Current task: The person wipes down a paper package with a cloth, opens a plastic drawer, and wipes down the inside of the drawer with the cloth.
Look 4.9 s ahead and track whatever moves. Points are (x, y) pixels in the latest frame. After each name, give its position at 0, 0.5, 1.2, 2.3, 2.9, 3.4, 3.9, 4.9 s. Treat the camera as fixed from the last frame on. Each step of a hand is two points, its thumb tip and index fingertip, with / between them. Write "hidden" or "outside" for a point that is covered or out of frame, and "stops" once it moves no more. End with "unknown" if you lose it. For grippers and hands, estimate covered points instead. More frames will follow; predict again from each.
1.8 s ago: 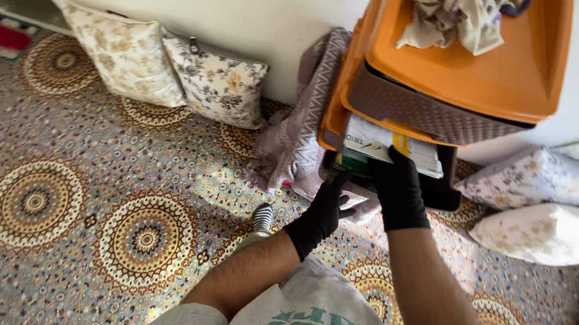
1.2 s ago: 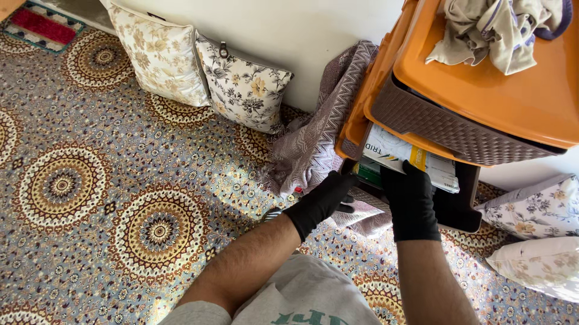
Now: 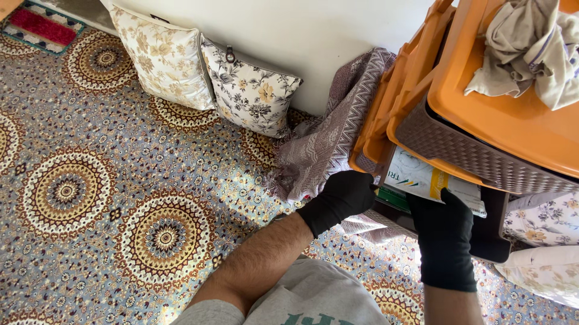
white paper package with yellow stripe: (432, 181) (428, 182) (435, 189) (399, 174) (402, 175) (411, 176) stops
beige cloth with purple trim: (529, 52) (529, 52) (529, 52) (529, 52) (529, 52) (529, 52) (481, 62) (383, 200)
brown plastic drawer: (434, 212) (432, 213) (433, 218) (425, 211) (422, 205) (424, 203) (418, 206) (415, 201)
left hand: (374, 192)/(366, 189) (372, 192)/(372, 189) (371, 200)/(370, 199) (363, 181)/(358, 182) (364, 179)/(359, 178) (367, 181)/(364, 179) (362, 177)/(357, 173) (365, 182)/(358, 176)
right hand: (442, 192)/(433, 177) (430, 195)/(419, 184) (408, 216)/(411, 211) (402, 206)/(406, 171) (398, 225)/(421, 174) (409, 206)/(424, 169) (482, 54)/(508, 42) (388, 213)/(384, 206)

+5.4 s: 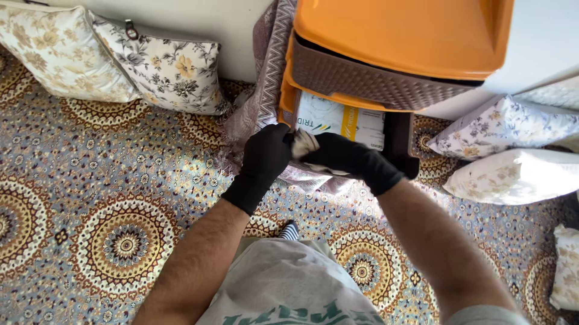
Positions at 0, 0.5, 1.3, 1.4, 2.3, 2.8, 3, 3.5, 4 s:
beige cloth with purple trim: (308, 147) (337, 143) (408, 171) (425, 195) (397, 201) (398, 199) (395, 184) (396, 159) (395, 161)
brown plastic drawer: (351, 149) (344, 139) (356, 145) (358, 147) (343, 158) (342, 156) (340, 146) (344, 125) (339, 121)
left hand: (292, 144)/(286, 135) (284, 132)/(282, 135) (290, 142)/(287, 140) (291, 141)/(288, 141) (290, 147)/(290, 148) (308, 165)/(289, 133) (308, 148)/(290, 116) (311, 113)/(294, 76) (313, 104)/(297, 74)
right hand: (302, 156)/(299, 150) (346, 144)/(344, 143) (394, 200)/(395, 176) (390, 203)/(391, 183) (399, 187)/(399, 169) (401, 183)/(402, 166) (399, 170)/(402, 155) (402, 140)/(405, 123) (409, 141)/(414, 129)

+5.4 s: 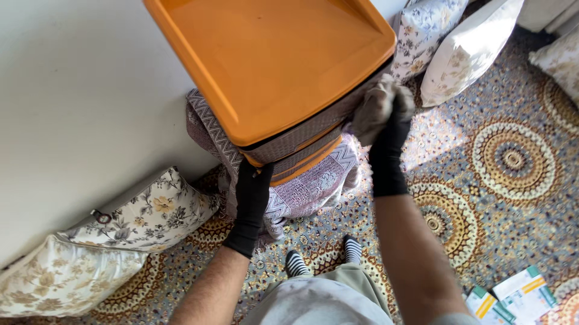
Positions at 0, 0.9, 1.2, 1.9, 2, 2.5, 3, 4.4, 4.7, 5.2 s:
beige cloth with purple trim: (373, 110) (310, 193) (363, 200) (333, 173) (334, 172) (350, 194) (394, 177) (335, 147) (316, 156) (291, 187)
brown plastic drawer: (303, 166) (303, 166) (303, 166) (314, 166) (314, 166) (328, 166) (320, 172) (332, 183) (337, 186) (334, 181)
left hand: (271, 166)/(254, 151) (278, 188)/(280, 170) (302, 189)/(293, 180) (314, 178)/(304, 168) (316, 179)/(305, 167) (318, 180)/(307, 165) (293, 196)/(285, 195) (304, 225)/(300, 224) (303, 228)/(301, 226) (303, 226)/(292, 207)
right hand: (402, 94)/(395, 86) (325, 182)/(320, 180) (361, 180)/(351, 180) (322, 163)/(321, 160) (323, 162)/(321, 160) (339, 185)/(333, 183) (395, 166)/(386, 162) (295, 146)/(293, 153) (282, 172)/(279, 166) (290, 177)/(282, 172)

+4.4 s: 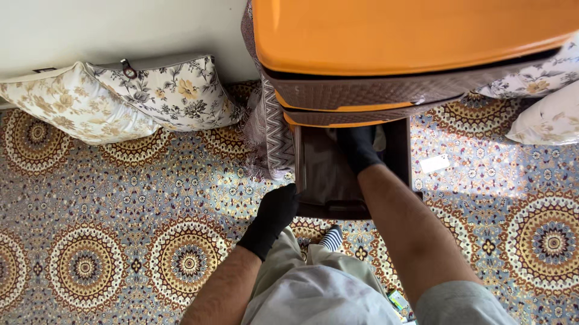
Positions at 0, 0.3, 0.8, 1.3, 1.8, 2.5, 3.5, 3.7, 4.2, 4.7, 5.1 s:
beige cloth with purple trim: (377, 138) (352, 136) (306, 153) (303, 156) (305, 159) (427, 182) (431, 173) (371, 170) (319, 141) (365, 158) (334, 164)
brown plastic drawer: (351, 172) (354, 175) (355, 175) (350, 176) (345, 172) (336, 182) (350, 181) (348, 186) (360, 177) stops
left hand: (297, 196)/(294, 192) (295, 198)/(294, 195) (295, 196)/(296, 173) (290, 197)/(293, 176) (291, 202)/(292, 174) (300, 179)/(295, 168) (298, 184)/(293, 179) (302, 184)/(299, 177) (308, 186)/(299, 175) stops
right hand: (337, 112)/(331, 119) (307, 132)/(308, 124) (310, 143)/(306, 133) (301, 145)/(296, 148) (309, 157)/(302, 154) (415, 188)/(421, 187) (441, 188)/(436, 172) (382, 179)/(395, 156) (331, 126)/(339, 106) (358, 161)/(357, 151) (332, 192)/(332, 182)

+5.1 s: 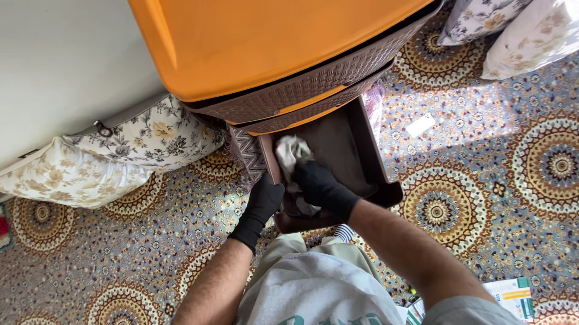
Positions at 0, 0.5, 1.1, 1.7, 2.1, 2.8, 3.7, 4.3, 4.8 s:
beige cloth with purple trim: (293, 161) (339, 170) (299, 192) (298, 181) (286, 166) (283, 169) (275, 147) (302, 149) (284, 133)
brown plastic drawer: (324, 167) (317, 170) (319, 168) (322, 163) (326, 167) (309, 164) (312, 170) (306, 172) (316, 173)
left hand: (279, 184)/(271, 181) (275, 177)/(269, 173) (275, 172)/(266, 176) (277, 166)/(269, 171) (282, 184)/(274, 181) (268, 186)/(253, 176) (269, 190)/(262, 188) (265, 183)/(255, 185) (269, 186)/(259, 178)
right hand: (299, 187)/(296, 178) (345, 178)/(344, 161) (296, 199)/(291, 197) (301, 187)/(303, 173) (279, 163)/(275, 150) (294, 165)/(287, 163) (271, 133)/(271, 128) (304, 172)/(307, 145) (276, 130)/(287, 119)

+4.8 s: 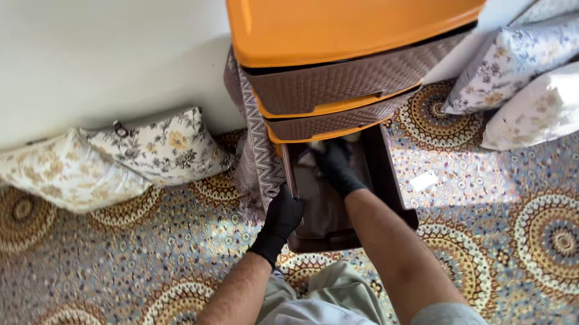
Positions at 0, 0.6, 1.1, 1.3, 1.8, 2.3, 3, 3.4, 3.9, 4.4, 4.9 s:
beige cloth with purple trim: (317, 151) (329, 149) (318, 149) (334, 161) (331, 159) (300, 152) (369, 160) (395, 162) (381, 158) (385, 129) (375, 132)
brown plastic drawer: (342, 191) (334, 183) (333, 187) (338, 186) (334, 186) (333, 191) (334, 190) (328, 191) (350, 185) (350, 193) (358, 186)
left hand: (296, 197)/(287, 189) (289, 187)/(280, 178) (290, 187)/(279, 180) (288, 185)/(281, 180) (288, 186)/(281, 184) (289, 192)/(281, 188) (294, 190)/(286, 185) (294, 188)/(282, 187) (358, 173)/(343, 154) (382, 158)/(370, 145) (386, 148)/(378, 135)
right hand: (311, 147)/(321, 140) (339, 148)/(347, 129) (328, 149)/(330, 147) (324, 178)/(321, 180) (325, 189)/(325, 175) (305, 143)/(302, 147) (370, 180)/(369, 170) (405, 148)/(397, 143) (391, 152)/(385, 148) (385, 133)/(381, 126) (372, 142)/(364, 147)

